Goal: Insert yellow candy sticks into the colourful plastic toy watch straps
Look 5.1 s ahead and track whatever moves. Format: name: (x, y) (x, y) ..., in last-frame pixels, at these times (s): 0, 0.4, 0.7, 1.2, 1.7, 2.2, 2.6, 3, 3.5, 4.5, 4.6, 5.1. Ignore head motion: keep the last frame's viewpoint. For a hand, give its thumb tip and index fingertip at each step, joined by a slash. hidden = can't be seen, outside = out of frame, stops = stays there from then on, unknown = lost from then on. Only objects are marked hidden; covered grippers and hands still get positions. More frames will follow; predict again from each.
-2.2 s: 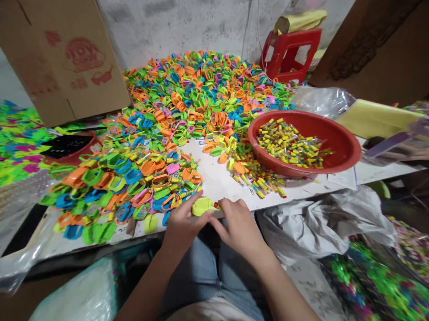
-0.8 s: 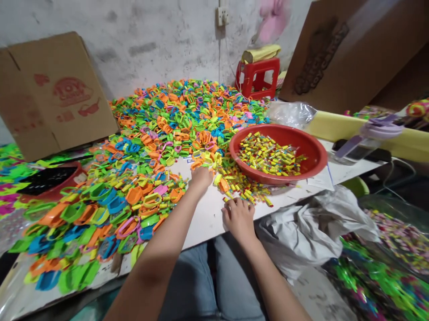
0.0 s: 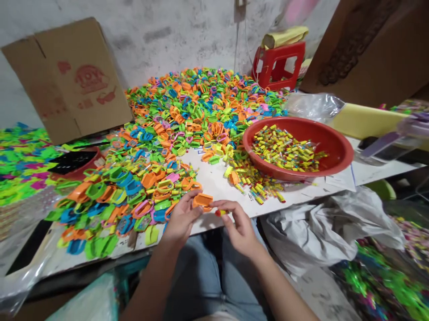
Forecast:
orange toy watch strap: (202, 202) (205, 211) (205, 214) (203, 216) (161, 188) hidden hidden hidden hidden hidden hidden hidden
yellow candy stick: (222, 212) (222, 213) (223, 212) (214, 216) (176, 185) hidden hidden hidden hidden hidden hidden hidden
yellow toy watch strap: (228, 171) (228, 171) (228, 171) (228, 171) (228, 171) (228, 171) (227, 173) (227, 174) (207, 202) (207, 209) (206, 210) (198, 219)
yellow candy stick: hidden hidden hidden hidden hidden hidden hidden hidden (223, 207) (226, 209) (225, 208) (218, 225)
left hand: (205, 205)/(200, 192) (220, 218)/(214, 197) (220, 219)/(215, 192) (218, 217)/(209, 193) (175, 184)/(168, 172) (175, 181)/(174, 174) (228, 169)/(228, 167) (226, 177)/(222, 172) (212, 209)/(200, 193) (215, 217)/(211, 200) (216, 216)/(211, 201) (210, 222)/(209, 212)
right hand: (225, 213)/(219, 209) (224, 214)/(221, 211) (225, 213)/(220, 211) (214, 223)/(216, 222) (226, 203)/(229, 190) (235, 200)/(236, 194) (237, 199)/(239, 195) (237, 197)/(237, 193) (225, 209)/(220, 204) (228, 214)/(225, 211) (225, 216)/(222, 212) (212, 225)/(218, 228)

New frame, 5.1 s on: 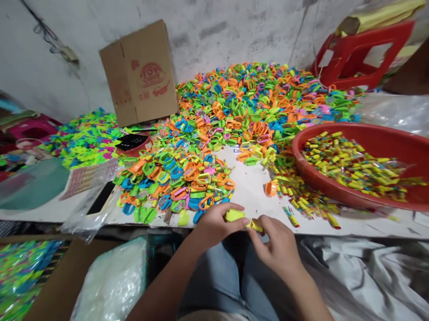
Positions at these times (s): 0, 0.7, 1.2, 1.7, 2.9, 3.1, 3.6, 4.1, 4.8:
yellow toy watch strap: (235, 215) (155, 172) hidden hidden hidden hidden hidden hidden hidden
orange toy watch strap: (271, 188) (271, 188) (271, 188) (271, 188) (246, 206) (245, 206) (246, 207) (241, 210) hidden
yellow candy stick: hidden hidden hidden hidden (268, 212) (267, 212) (265, 211) (261, 221) hidden
left hand: (248, 222)/(245, 212) (164, 170)/(154, 168) (164, 179)/(161, 170) (244, 184)/(248, 177) (260, 217)/(250, 198) (259, 217)/(250, 199) (258, 218)/(250, 199) (255, 215)/(247, 206) (212, 172)/(206, 161)
right hand: (250, 225)/(255, 230) (247, 215)/(246, 206) (252, 212)/(249, 207) (275, 207)/(276, 198) (271, 216)/(272, 214) (271, 216)/(266, 208) (269, 220)/(266, 217) (254, 220)/(259, 220) (290, 211)/(291, 204)

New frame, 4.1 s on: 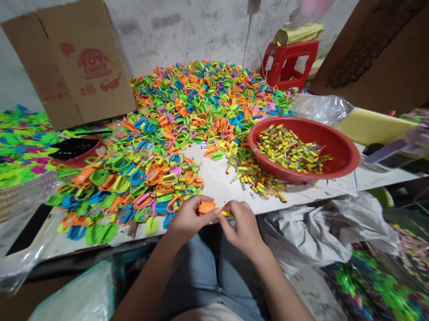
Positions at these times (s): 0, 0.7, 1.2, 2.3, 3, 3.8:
green toy watch strap: (217, 155) (217, 155) hidden (214, 213) (206, 216) (190, 197)
yellow candy stick: hidden hidden hidden (228, 207) (225, 214) (207, 196)
left hand: (218, 209)/(213, 201) (175, 173)/(167, 163) (223, 158)/(221, 152) (220, 225)/(206, 207) (214, 221)/(210, 204) (199, 199)/(195, 185)
right hand: (219, 213)/(223, 213) (251, 198)/(251, 191) (246, 197)/(244, 192) (229, 208)/(227, 204) (225, 216)/(222, 214) (220, 209)/(226, 195)

